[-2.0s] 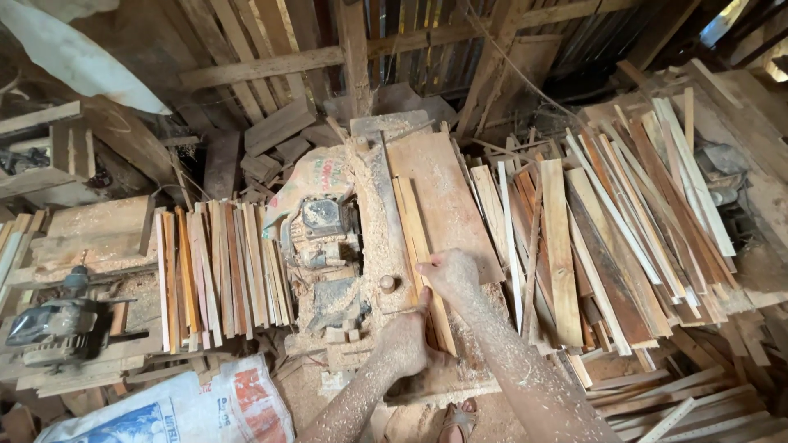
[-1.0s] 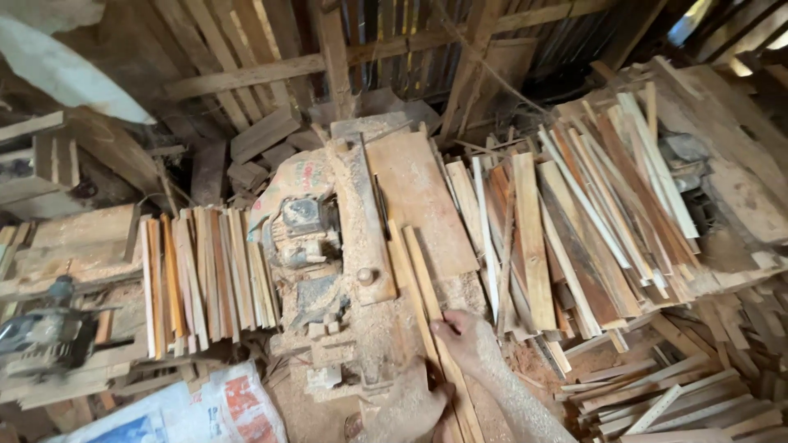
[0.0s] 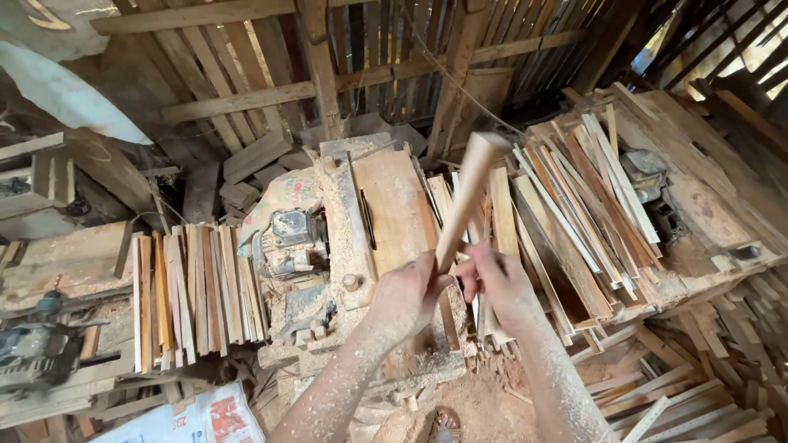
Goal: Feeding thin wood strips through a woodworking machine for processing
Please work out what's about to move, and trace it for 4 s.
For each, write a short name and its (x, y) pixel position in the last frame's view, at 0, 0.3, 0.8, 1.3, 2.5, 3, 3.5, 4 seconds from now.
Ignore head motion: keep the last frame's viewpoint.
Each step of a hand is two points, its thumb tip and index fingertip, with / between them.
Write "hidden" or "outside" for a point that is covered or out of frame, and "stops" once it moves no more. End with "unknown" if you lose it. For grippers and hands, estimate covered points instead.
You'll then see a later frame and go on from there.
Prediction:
pale wood strip: (461, 212) (425, 313) (383, 306) (381, 285) (369, 245) (366, 227) (376, 280) (395, 274)
left hand: (452, 281)/(439, 270) (425, 330)/(428, 328) (416, 374)/(384, 327) (415, 407)/(394, 338) (388, 336)/(378, 286) (382, 300)/(382, 296) (390, 346)/(406, 342) (390, 324)/(384, 320)
right hand: (470, 241)/(453, 263) (410, 285)/(410, 286) (378, 287)/(385, 290) (378, 271)/(382, 285) (374, 266)/(377, 282) (365, 250)/(374, 248) (389, 314)/(398, 335) (419, 294)/(384, 270)

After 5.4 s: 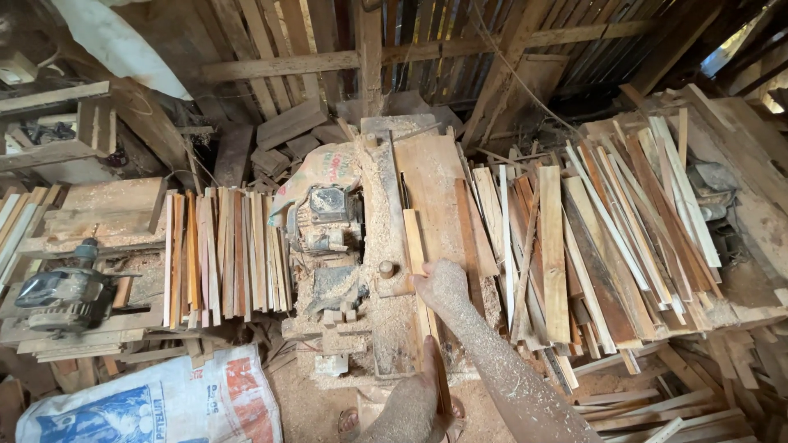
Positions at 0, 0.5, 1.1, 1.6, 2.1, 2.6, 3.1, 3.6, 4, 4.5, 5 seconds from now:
pale wood strip: (420, 289) (416, 257) (414, 234) (411, 229) (436, 308) (476, 282) (443, 305) (420, 304) (419, 289) (415, 262) (410, 243)
left hand: (451, 417)/(425, 339) (433, 377)/(419, 300) (437, 335)/(414, 266) (441, 330)/(426, 287) (479, 412)/(454, 397) (482, 340)/(478, 345) (464, 382)/(459, 384) (465, 435)/(428, 360) (434, 422)/(429, 348) (427, 375)/(424, 312) (425, 341)/(417, 283)
right hand: (410, 276)/(425, 266) (407, 251)/(425, 261) (418, 260)/(416, 266) (416, 262)/(419, 264) (435, 348)/(454, 364) (507, 267)/(523, 255) (432, 282)/(443, 280) (417, 294)/(416, 308) (417, 278)/(419, 299) (421, 291)/(428, 306) (416, 268)/(417, 272)

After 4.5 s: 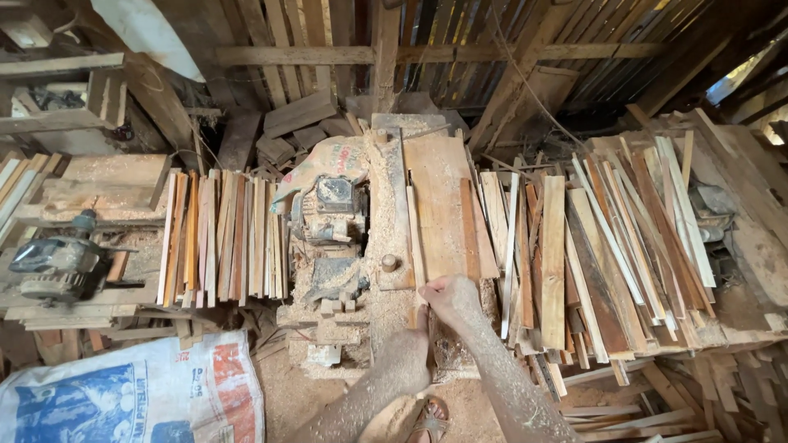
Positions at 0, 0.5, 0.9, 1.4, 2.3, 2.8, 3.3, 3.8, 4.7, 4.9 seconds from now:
pale wood strip: (417, 258) (414, 240) (410, 226) (421, 298) (423, 311) (420, 297) (419, 280) (415, 258) (412, 229) (412, 225)
left hand: (422, 371)/(423, 309) (422, 337)/(419, 279) (419, 303)/(412, 270) (431, 384)/(425, 397) (446, 396)/(421, 348) (449, 432)/(427, 347) (442, 413)/(425, 327) (426, 360)/(422, 310) (426, 306)/(418, 277) (418, 297)/(414, 267)
right hand: (421, 288)/(427, 303) (417, 265)/(417, 270) (411, 247)/(412, 251) (428, 339)/(433, 359) (423, 295)/(419, 297) (419, 278)/(417, 281) (417, 261)/(417, 265) (422, 287)/(417, 294) (414, 253)/(414, 255) (414, 247)/(414, 247)

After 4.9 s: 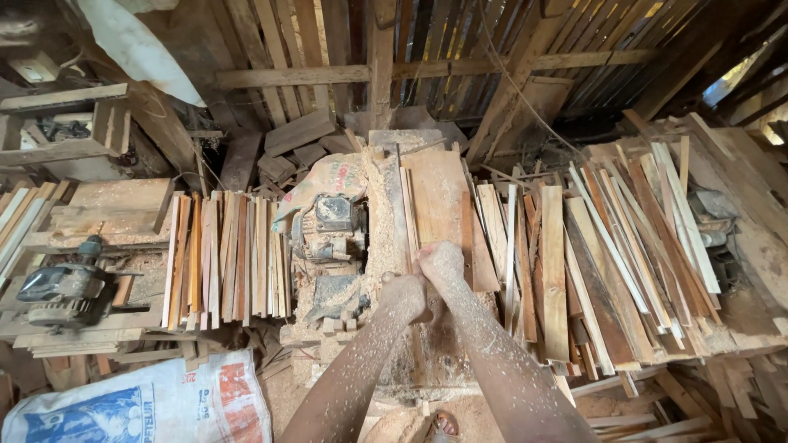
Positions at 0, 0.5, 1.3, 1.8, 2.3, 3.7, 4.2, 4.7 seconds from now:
reddish-brown wood strip: (467, 249) (467, 249) (467, 249) (474, 268) (482, 278) (419, 313) (417, 299) (412, 281)
pale wood strip: (410, 237) (408, 236) (448, 295) (449, 272) (492, 270) (469, 252) stops
left hand: (419, 310)/(414, 279) (416, 299)/(415, 287) (450, 385)/(450, 377) (457, 342)/(451, 332) (487, 302)/(482, 311) (453, 423)/(428, 365) (427, 419)/(421, 348) (422, 385)/(418, 318)
right hand: (414, 258)/(414, 258) (414, 259)/(417, 260) (457, 340)/(448, 341) (466, 294)/(470, 299) (488, 291)/(487, 281) (417, 284)/(414, 285) (413, 270)/(414, 268) (421, 309)/(427, 327)

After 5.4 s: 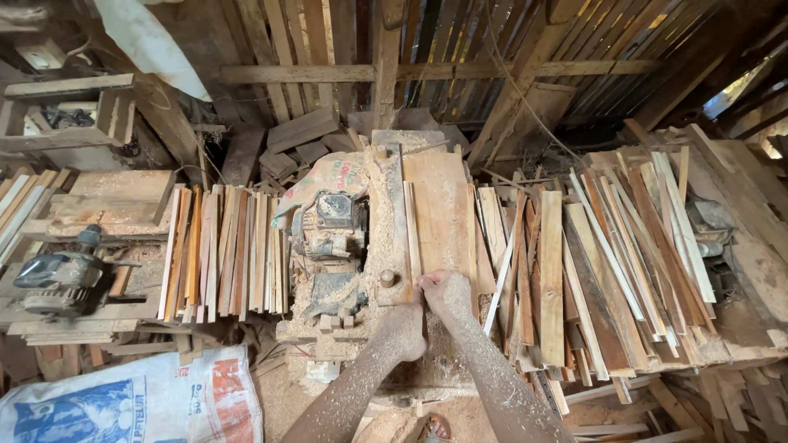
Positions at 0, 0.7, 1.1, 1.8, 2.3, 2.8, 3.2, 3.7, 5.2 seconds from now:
reddish-brown wood strip: (414, 255) (411, 231) (418, 322) (444, 239) (420, 317) (417, 302) (415, 283) (413, 259) (447, 283)
pale wood strip: (473, 250) (473, 250) (473, 250) (473, 250) (473, 250) (473, 250) (473, 250) (473, 250) (470, 276)
left hand: (420, 345)/(419, 297) (418, 303)/(413, 275) (429, 418)/(425, 424) (432, 333)/(435, 332) (438, 403)/(420, 376) (437, 439)/(426, 352) (417, 395)/(423, 323) (434, 365)/(420, 305) (459, 383)/(455, 341)
right hand: (419, 279)/(418, 282) (417, 259)/(419, 262) (429, 374)/(439, 393) (444, 243)/(459, 258) (420, 301)/(428, 326) (418, 286)/(422, 305) (420, 279)/(423, 282) (414, 293)/(418, 293) (474, 321)/(467, 339)

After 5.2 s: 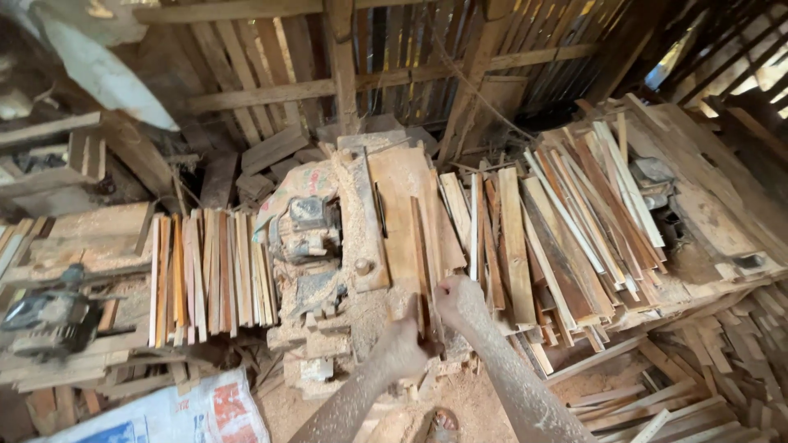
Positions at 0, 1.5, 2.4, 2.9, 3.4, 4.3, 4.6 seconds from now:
reddish-brown wood strip: (420, 265) (231, 251) (238, 271) (238, 271) (238, 271) (238, 271) hidden
pale wood strip: (437, 252) (220, 243) (248, 270) (248, 270) (248, 270) (248, 270) hidden
bundle of thin wood offcuts: (488, 246) (488, 246) (488, 246) (488, 246) (484, 228) (511, 202) (621, 177)
left hand: (432, 345)/(426, 309) (211, 320)/(212, 314) (191, 324)/(195, 312) (374, 294)/(380, 272) (478, 292)/(463, 259) (526, 274)/(522, 236) (629, 234)/(624, 204)
right hand: (444, 291)/(438, 307) (226, 306)/(233, 300) (203, 315)/(204, 304) (377, 271)/(384, 258) (480, 280)/(487, 278) (507, 254)/(512, 256) (601, 221)/(610, 223)

